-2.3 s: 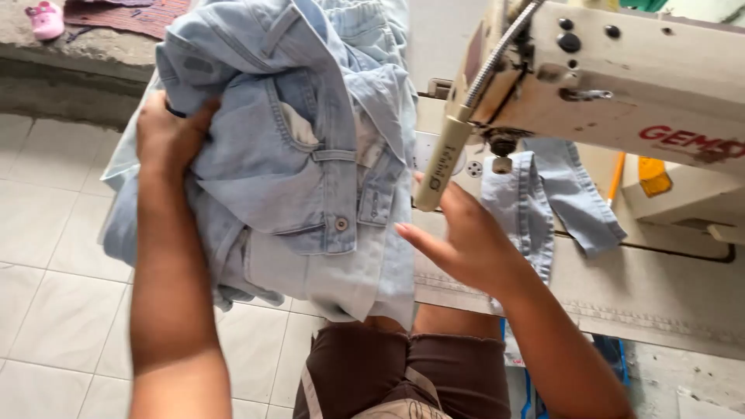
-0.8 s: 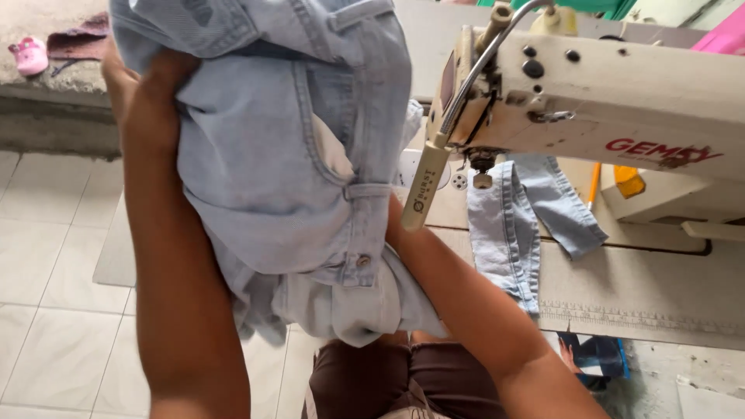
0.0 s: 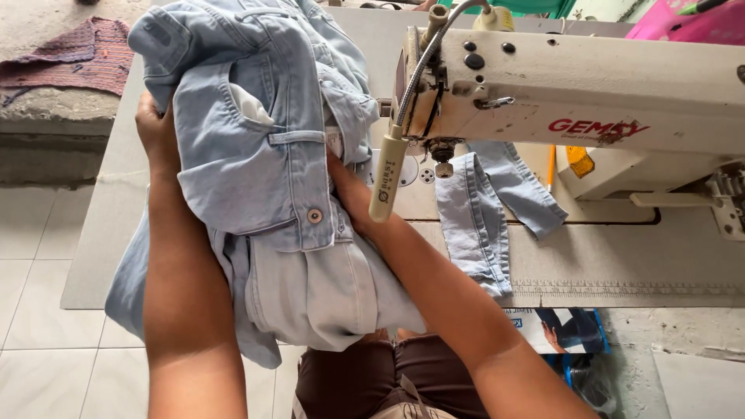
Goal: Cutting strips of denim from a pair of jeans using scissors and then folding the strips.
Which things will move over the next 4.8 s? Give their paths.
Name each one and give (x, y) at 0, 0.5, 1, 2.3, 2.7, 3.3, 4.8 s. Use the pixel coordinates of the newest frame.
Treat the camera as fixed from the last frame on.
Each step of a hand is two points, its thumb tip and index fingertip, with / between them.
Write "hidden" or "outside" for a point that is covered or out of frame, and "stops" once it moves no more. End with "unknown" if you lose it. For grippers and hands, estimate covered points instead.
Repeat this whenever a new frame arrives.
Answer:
pile of light blue jeans: (262, 175) (272, 176) (282, 177) stops
black tailor scissors: hidden hidden hidden hidden (562, 193) (438, 252) (425, 198)
light blue denim hem strip: (475, 221) (475, 221) (475, 221) (475, 221) (475, 221) (475, 221) (495, 273)
right hand: (318, 136)/(313, 151) (420, 201)/(430, 169) (520, 118)/(530, 92) (538, 147)/(527, 138) (549, 202)/(567, 209) (517, 279)/(497, 278) (587, 329)/(567, 340)

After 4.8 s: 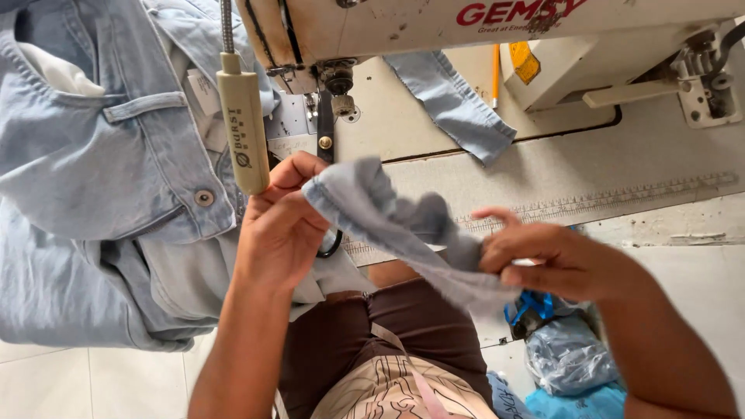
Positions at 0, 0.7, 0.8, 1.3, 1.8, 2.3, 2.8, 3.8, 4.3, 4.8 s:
black tailor scissors: (326, 144) (326, 144) (326, 144) (326, 144) (326, 144) (324, 146) (322, 150) (320, 252) (327, 262) (325, 265)
light blue denim hem strip: (402, 230) (402, 199) (400, 215) (418, 225) (399, 202) (399, 198) (399, 199) (399, 192) (396, 196) (387, 191)
left hand: (324, 192)/(331, 186) (310, 197)/(312, 183) (311, 186)/(315, 155) (406, 142)/(418, 143) (374, 138)/(400, 108) (347, 222)/(313, 204) (322, 216)/(301, 183) (258, 316)/(308, 289) (320, 343)/(338, 318) (333, 334)/(341, 321)
right hand: (504, 280)/(488, 292) (492, 211)/(496, 193) (487, 233)/(491, 203) (449, 281)/(449, 272) (435, 278)/(424, 285) (404, 253)/(404, 168) (404, 240)/(417, 131) (418, 259)/(415, 283) (400, 265)/(396, 288) (410, 216)/(429, 227)

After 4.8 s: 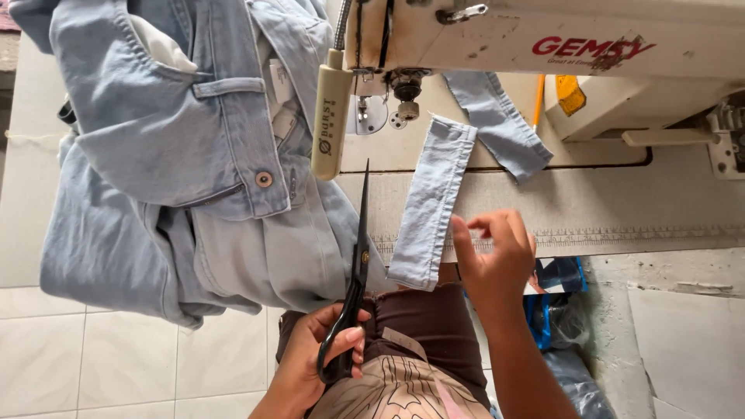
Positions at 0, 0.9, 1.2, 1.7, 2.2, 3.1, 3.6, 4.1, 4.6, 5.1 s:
black tailor scissors: (361, 261) (357, 260) (355, 262) (336, 289) (331, 353) (334, 358) (344, 361) (345, 356) (345, 350) (359, 335)
light blue denim hem strip: (432, 203) (432, 203) (432, 203) (432, 203) (426, 191) (427, 194) (427, 194) (427, 194) (422, 192) (416, 200)
left hand: (362, 328)/(368, 317) (362, 329)/(367, 317) (357, 327)/(367, 317) (355, 380)/(352, 349) outside outside outside unknown
right hand: (453, 223)/(466, 237) (438, 198)/(462, 205) (424, 210)/(452, 151) (435, 209)/(457, 167) (430, 263)/(414, 284) (449, 243)/(449, 235) (426, 219)/(442, 180) (436, 220)/(465, 168) (425, 267)/(408, 282) (412, 271)/(403, 281)

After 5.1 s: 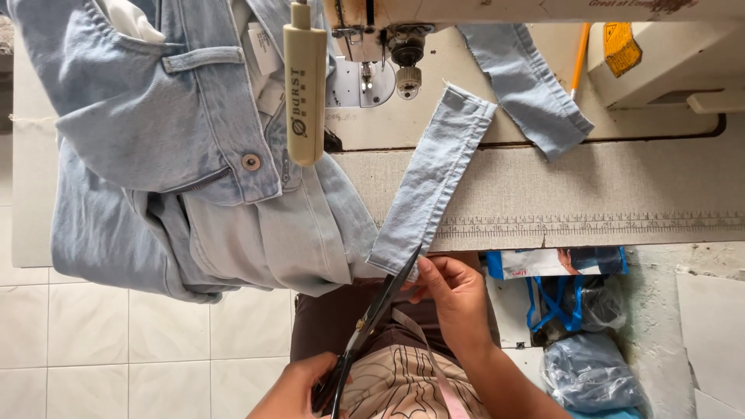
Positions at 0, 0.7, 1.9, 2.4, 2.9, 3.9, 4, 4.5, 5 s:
black tailor scissors: (367, 324) (366, 333) (375, 331) hidden hidden (370, 337) stops
left hand: (359, 408)/(349, 389) outside/(354, 399) (374, 416)/(371, 406) unknown
right hand: (422, 262)/(413, 271) (421, 267)/(409, 274) (441, 244)/(425, 237) (435, 223)/(470, 133) (507, 258)/(501, 268) (418, 266)/(416, 281) (421, 266)/(416, 281) (450, 241)/(430, 227) (447, 241)/(426, 236)

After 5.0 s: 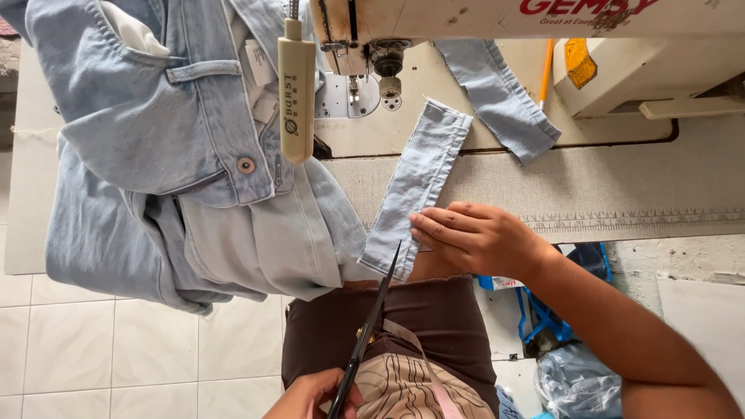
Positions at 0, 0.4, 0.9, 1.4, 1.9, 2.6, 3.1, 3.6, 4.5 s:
left hand: outside/(360, 406) outside/(363, 408) (351, 417)/(345, 407) outside/(338, 406) outside/(330, 409) (335, 410)/(344, 405) (340, 415)/(345, 410) outside/(346, 412) (335, 412)/(346, 410)
right hand: (432, 236)/(413, 231) (436, 271)/(426, 294) (409, 266)/(407, 271) (407, 269)/(399, 268) (406, 267)/(395, 265) (401, 267)/(395, 262) (403, 260)/(396, 264) (403, 261)/(398, 264) (399, 269)/(395, 270)

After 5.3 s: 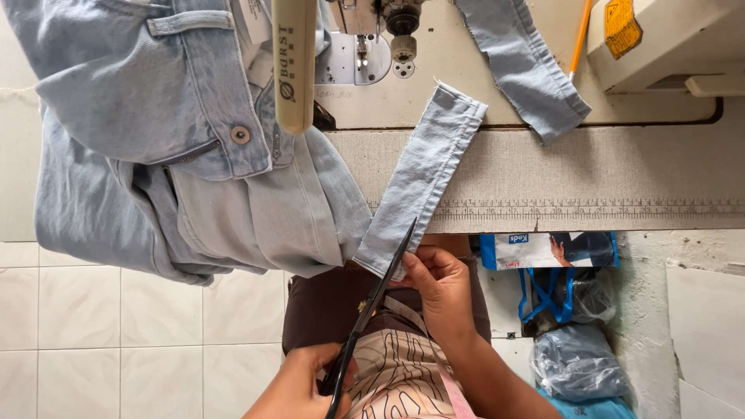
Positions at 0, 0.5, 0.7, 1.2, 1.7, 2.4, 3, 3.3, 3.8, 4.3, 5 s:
black tailor scissors: (369, 308) (365, 318) (365, 317) (366, 319) (366, 316) (371, 314) (369, 316) (365, 325) (370, 317) (366, 323) (371, 316)
light blue denim hem strip: (420, 180) (419, 184) (418, 182) (419, 185) (419, 185) (421, 187) (423, 188) (422, 194) (418, 203) stops
left hand: (342, 397)/(352, 385) (339, 398)/(350, 393) (340, 401)/(351, 393) (345, 406)/(355, 391) (353, 396)/(356, 381) (354, 399)/(357, 385) (354, 390)/(360, 386) (354, 407)/(353, 390) (356, 395)/(359, 378) (350, 395)/(353, 389) (348, 393)/(359, 393)
right hand: (404, 256)/(399, 256) (416, 240)/(412, 243) (416, 239)/(413, 244) (416, 236)/(413, 248) (417, 237)/(413, 252) (415, 251)/(414, 250) (410, 253)/(411, 257) (409, 256)/(409, 258) (406, 265)/(406, 263) (418, 250)/(413, 249) (415, 258)/(413, 253)

